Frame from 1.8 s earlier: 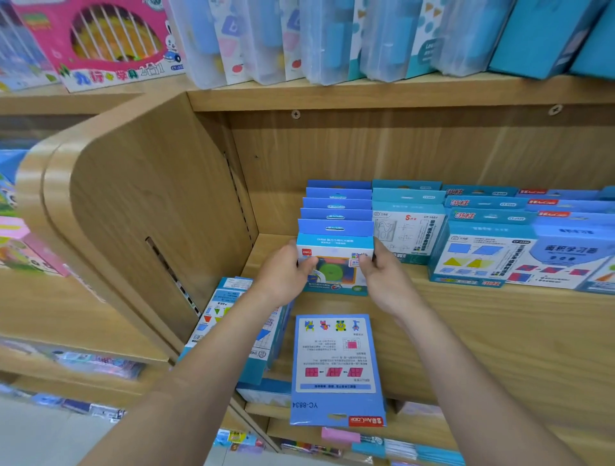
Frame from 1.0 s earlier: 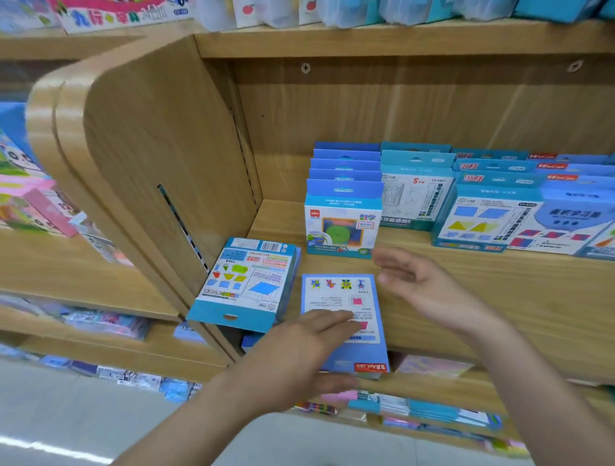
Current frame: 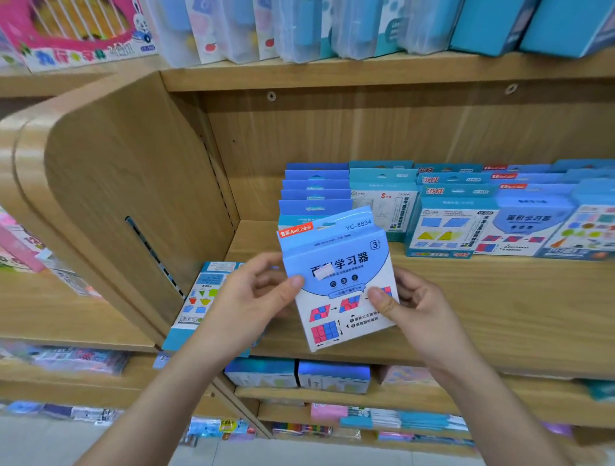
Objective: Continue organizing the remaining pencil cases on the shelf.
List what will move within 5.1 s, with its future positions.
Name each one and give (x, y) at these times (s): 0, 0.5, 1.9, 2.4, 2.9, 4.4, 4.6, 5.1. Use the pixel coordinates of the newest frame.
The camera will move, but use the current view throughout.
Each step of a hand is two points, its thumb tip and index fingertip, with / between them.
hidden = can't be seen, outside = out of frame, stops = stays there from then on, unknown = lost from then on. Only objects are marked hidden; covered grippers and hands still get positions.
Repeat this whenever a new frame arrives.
blue YC-8834 box with sticker over its title: (339, 281) (399, 285) (496, 241) (488, 239) (495, 238) (520, 235) stops
teal box with blue and yellow shapes: (205, 303) (205, 303) (205, 303) (205, 303) (205, 303) (256, 268) (259, 275) (314, 279)
left hand: (299, 279)/(298, 259) (375, 279)/(376, 257) (512, 249)/(539, 194) (504, 245)/(522, 190) (513, 248)/(529, 186) (186, 261)/(178, 231) (190, 275)/(185, 242) (274, 312)/(255, 255)
right hand: (371, 294)/(364, 272) (439, 305)/(451, 261) (566, 243)/(590, 192) (568, 239)/(581, 198) (582, 228)/(594, 191) (270, 267)/(257, 258) (272, 267)/(258, 261) (337, 270)/(329, 229)

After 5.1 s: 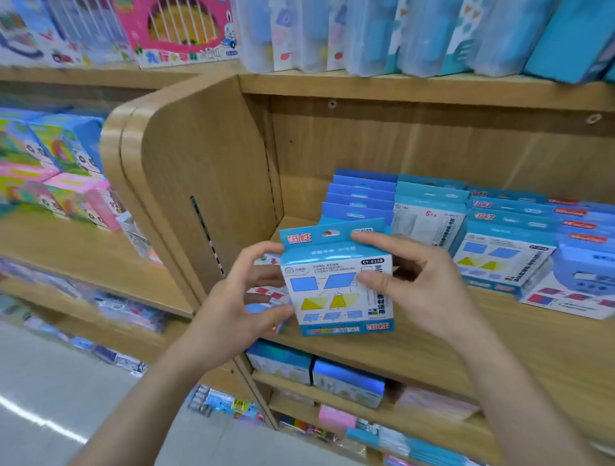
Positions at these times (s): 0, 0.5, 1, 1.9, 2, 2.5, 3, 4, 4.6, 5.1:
teal box with blue and yellow shapes: (338, 282) (424, 293) (503, 305) (501, 265) (500, 265) (495, 263) stops
blue YC-8834 box with corner sticker: (267, 293) (267, 293) (267, 293) (267, 293) (267, 293) (267, 293) (270, 291) (314, 288) (433, 316) (611, 330)
left hand: (296, 304)/(286, 249) (311, 346)/(304, 291) (461, 302)/(460, 274) (475, 258)/(453, 248) (475, 258)/(452, 248) (438, 270)/(435, 244) (273, 344)/(279, 307) (264, 277)/(272, 261) (414, 311)/(408, 282) outside
right hand: (359, 276)/(356, 235) (439, 286)/(447, 257) (539, 312)/(553, 282) (558, 294)/(564, 245) (557, 293)/(562, 246) (512, 282)/(507, 245) (372, 295)/(357, 273) (324, 297)/(320, 277) (481, 333)/(529, 278) outside

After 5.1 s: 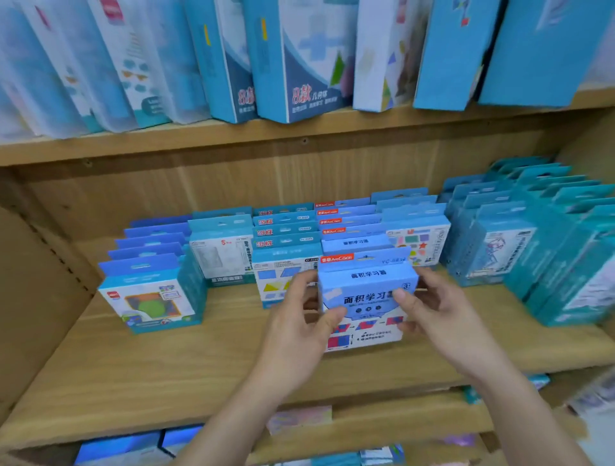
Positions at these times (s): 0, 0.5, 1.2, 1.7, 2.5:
blue YC-8834 box with corner sticker: (365, 300) (362, 269) (359, 272) stops
left hand: (343, 309)/(331, 277) (330, 279)/(324, 243) (320, 282)/(302, 247) (320, 286)/(302, 253) (327, 286)/(315, 257)
right hand: (394, 289)/(390, 267) (378, 264)/(383, 247) (376, 267)/(374, 256) (375, 267)/(377, 256) (419, 253)/(438, 215)

